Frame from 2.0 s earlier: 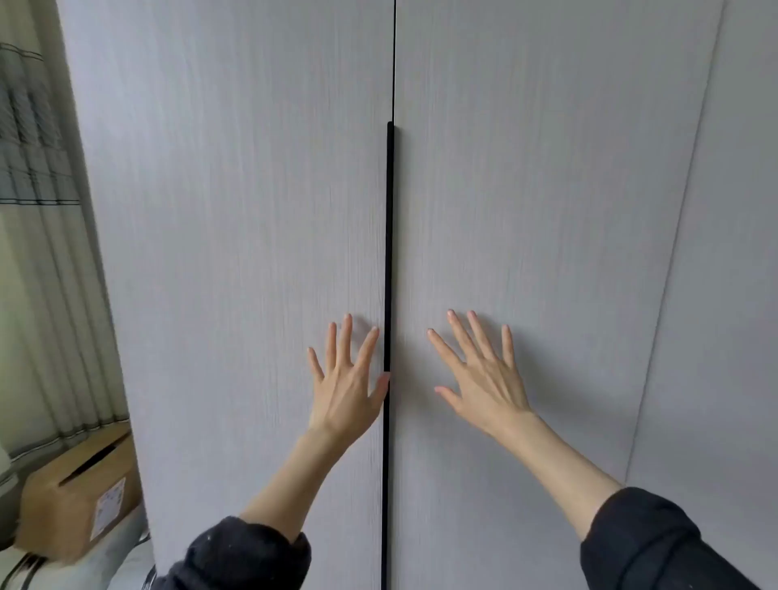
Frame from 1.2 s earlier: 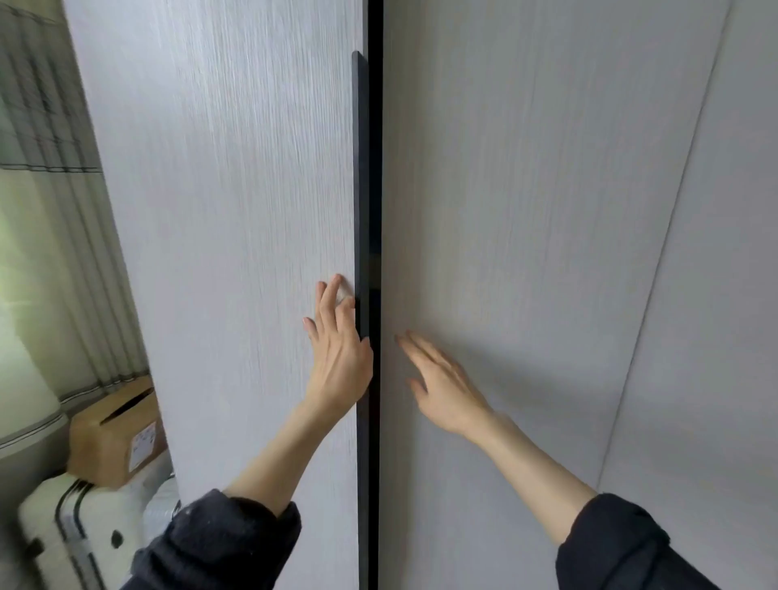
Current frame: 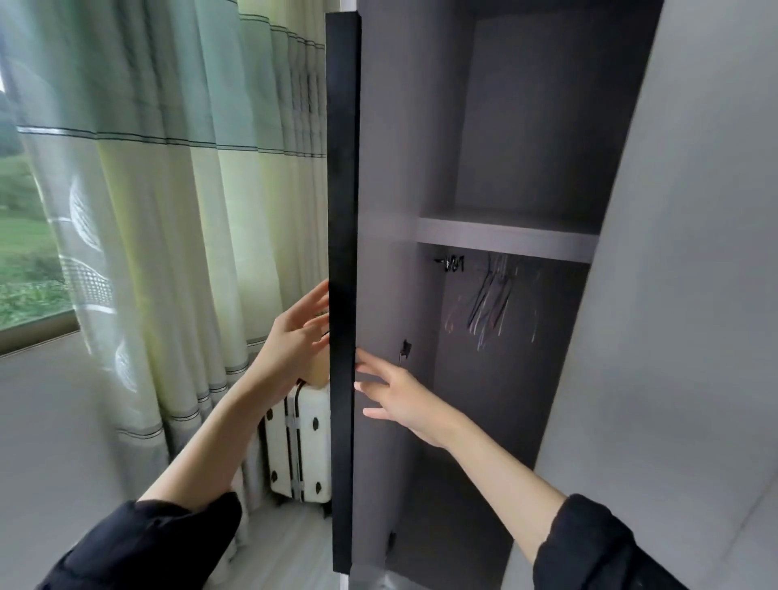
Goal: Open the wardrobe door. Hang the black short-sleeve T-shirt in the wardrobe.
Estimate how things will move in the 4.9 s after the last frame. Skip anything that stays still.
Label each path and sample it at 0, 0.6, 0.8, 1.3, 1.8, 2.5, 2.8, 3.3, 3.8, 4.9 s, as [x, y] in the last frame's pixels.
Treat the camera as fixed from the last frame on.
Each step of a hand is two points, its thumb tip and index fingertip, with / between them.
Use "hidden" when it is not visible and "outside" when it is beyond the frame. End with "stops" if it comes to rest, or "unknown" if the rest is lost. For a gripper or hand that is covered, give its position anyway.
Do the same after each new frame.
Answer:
wardrobe door with long black handle: [371, 298] [362, 282] stops
plain wardrobe door without handle: [687, 304] [687, 304] [687, 304] [757, 229] [758, 249] outside outside outside outside hidden
left hand: [332, 321]/[345, 279] [399, 346]/[415, 323] [478, 335]/[495, 319] [599, 261]/[612, 232] [594, 272]/[629, 241] outside outside outside outside [257, 550]/[263, 528]
right hand: [357, 378]/[351, 343] [466, 333]/[454, 328] [546, 324]/[540, 314] [658, 299]/[664, 256] [662, 307]/[667, 269] outside outside outside outside [292, 524]/[280, 521]

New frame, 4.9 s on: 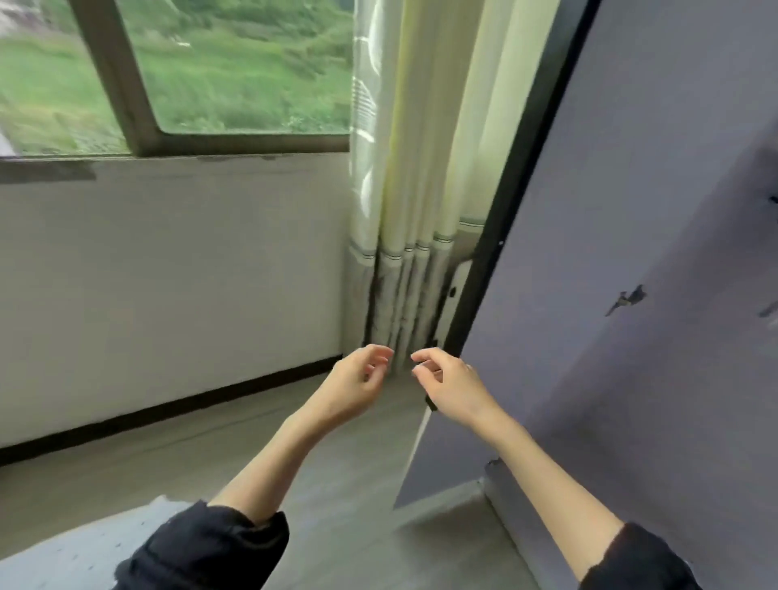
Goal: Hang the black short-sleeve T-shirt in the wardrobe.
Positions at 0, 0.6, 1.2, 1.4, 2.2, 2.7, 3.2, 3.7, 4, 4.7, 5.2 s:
left hand: [382, 362]/[394, 352] outside outside outside outside outside unknown
right hand: [415, 363]/[408, 356] [35, 377]/[17, 381] outside outside outside unknown

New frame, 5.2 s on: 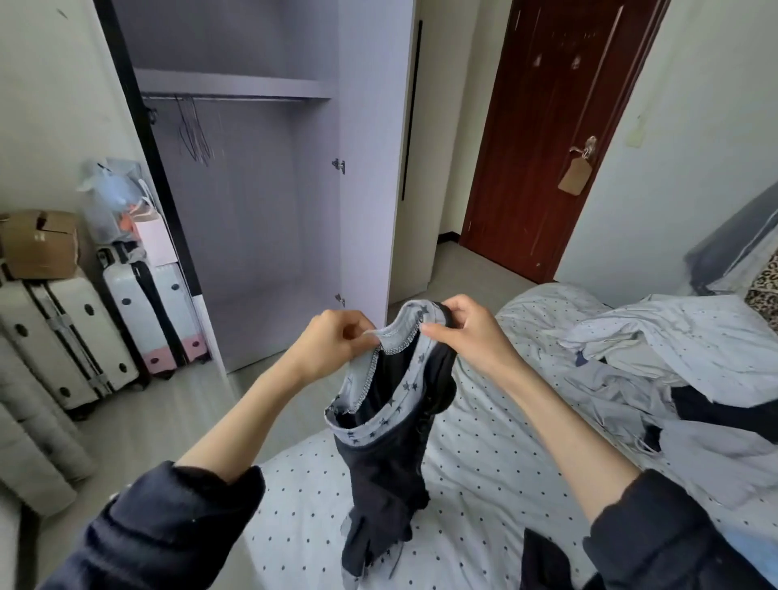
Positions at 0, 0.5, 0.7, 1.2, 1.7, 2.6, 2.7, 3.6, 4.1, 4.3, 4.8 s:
black printed T-shirt with star collar: [383, 444] [324, 415] [258, 367] [158, 301] [253, 268] [298, 209] [296, 204] [242, 179] [251, 180] [252, 183] [258, 194]
white wire hanger: hidden hidden hidden hidden hidden [229, 139] [229, 139] [229, 139] [246, 135] [258, 141] [277, 159]
left hand: [378, 338]/[373, 343] [258, 334]/[260, 333] [172, 311]/[178, 309] [114, 248]/[118, 247] [228, 214]/[219, 216] [266, 180]/[268, 183] [263, 180]/[266, 181] [220, 162]/[223, 159] [223, 163]/[226, 159] [227, 164]/[229, 162] [238, 171]/[240, 169]
right hand: [418, 325]/[429, 316] [331, 278]/[326, 284] [271, 229]/[267, 235] [251, 226]/[245, 230] [299, 213]/[303, 214] [325, 182]/[321, 186] [319, 180]/[315, 183] [224, 133]/[225, 133] [237, 127]/[239, 131] [248, 135]/[256, 142] [279, 163]/[279, 160]

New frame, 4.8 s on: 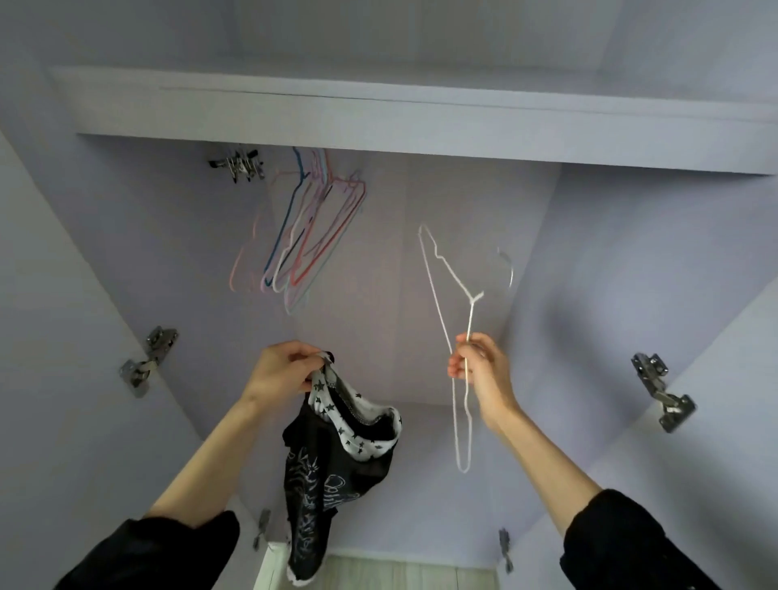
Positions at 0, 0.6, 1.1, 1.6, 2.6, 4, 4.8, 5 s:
black printed T-shirt with star collar: [331, 462] [352, 478] [328, 464] [380, 467] [324, 425] [425, 453] [474, 434] [478, 431]
white wire hanger: [455, 335] [463, 392] [434, 392] [427, 371] [319, 312] [453, 333] [531, 323] [500, 322]
left hand: [318, 361]/[326, 358] [308, 363]/[310, 365] [361, 358]/[368, 365] [378, 344]/[383, 344] [250, 301]/[259, 300] [383, 340]/[386, 325] [339, 337]/[343, 328] [408, 331]/[412, 309]
right hand: [457, 344]/[458, 342] [493, 359]/[475, 379] [411, 360]/[411, 382] [417, 334]/[421, 350] [429, 399]/[426, 383] [458, 317]/[449, 330] [534, 312]/[524, 323] [499, 315]/[495, 324]

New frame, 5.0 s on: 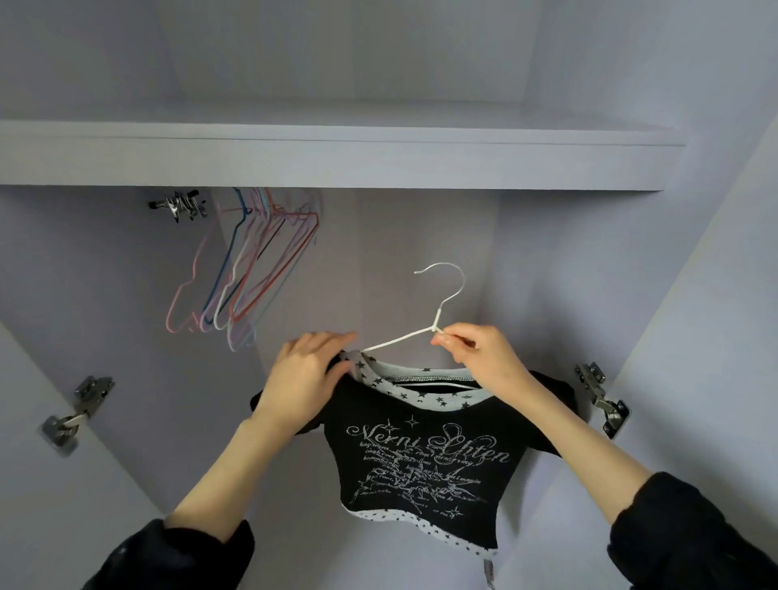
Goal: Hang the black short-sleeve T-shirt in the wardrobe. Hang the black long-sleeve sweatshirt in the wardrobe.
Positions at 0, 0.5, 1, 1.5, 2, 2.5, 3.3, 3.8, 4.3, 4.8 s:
black printed T-shirt with star collar: [419, 456] [437, 458] [482, 391] [520, 333] [508, 323] [510, 328] hidden hidden hidden hidden
white wire hanger: [432, 344] [455, 338] [506, 283] [539, 228] [527, 224] [533, 223] hidden hidden hidden hidden
left hand: [348, 360]/[351, 337] [369, 344]/[385, 319] [397, 240]/[444, 173] [392, 241]/[447, 173] [396, 238]/[447, 171] [400, 249]/[444, 177] outside unknown
right hand: [434, 336]/[429, 346] [468, 352]/[459, 347] [498, 303]/[490, 278] [533, 239]/[532, 224] [525, 242]/[526, 231] [516, 269]/[521, 250] outside/[119, 589] unknown

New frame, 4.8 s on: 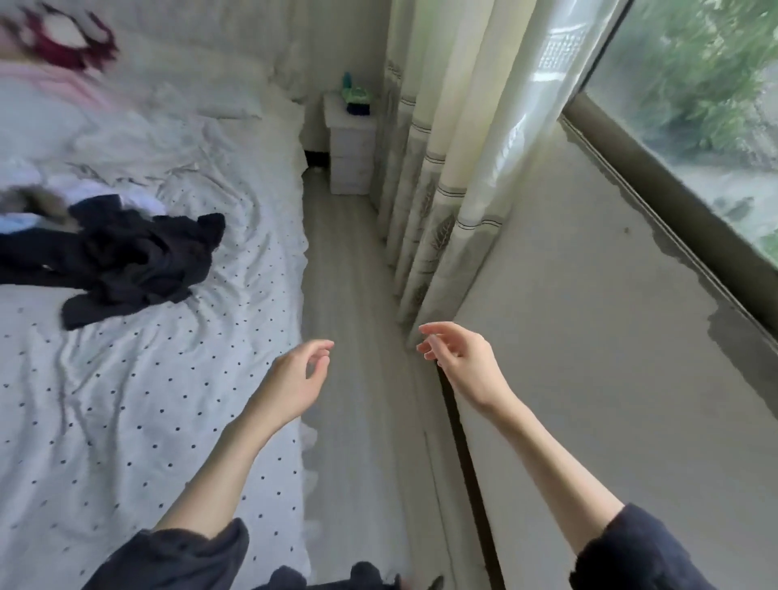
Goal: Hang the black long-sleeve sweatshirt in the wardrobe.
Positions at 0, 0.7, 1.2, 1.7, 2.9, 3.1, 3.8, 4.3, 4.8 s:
black long-sleeve sweatshirt: [146, 262] [146, 262] [146, 262] [140, 247] [38, 107] [38, 127] outside [46, 174] [58, 257]
left hand: [323, 356]/[333, 342] [177, 262]/[174, 258] [123, 246]/[112, 246] [149, 248]/[117, 250] [12, 127]/[15, 134] outside outside [42, 204]/[22, 219] [124, 269]/[116, 276]
right hand: [433, 340]/[416, 335] [252, 207]/[242, 211] [143, 218]/[143, 221] [124, 225]/[128, 225] outside outside outside/[15, 147] outside [72, 220]/[70, 230]

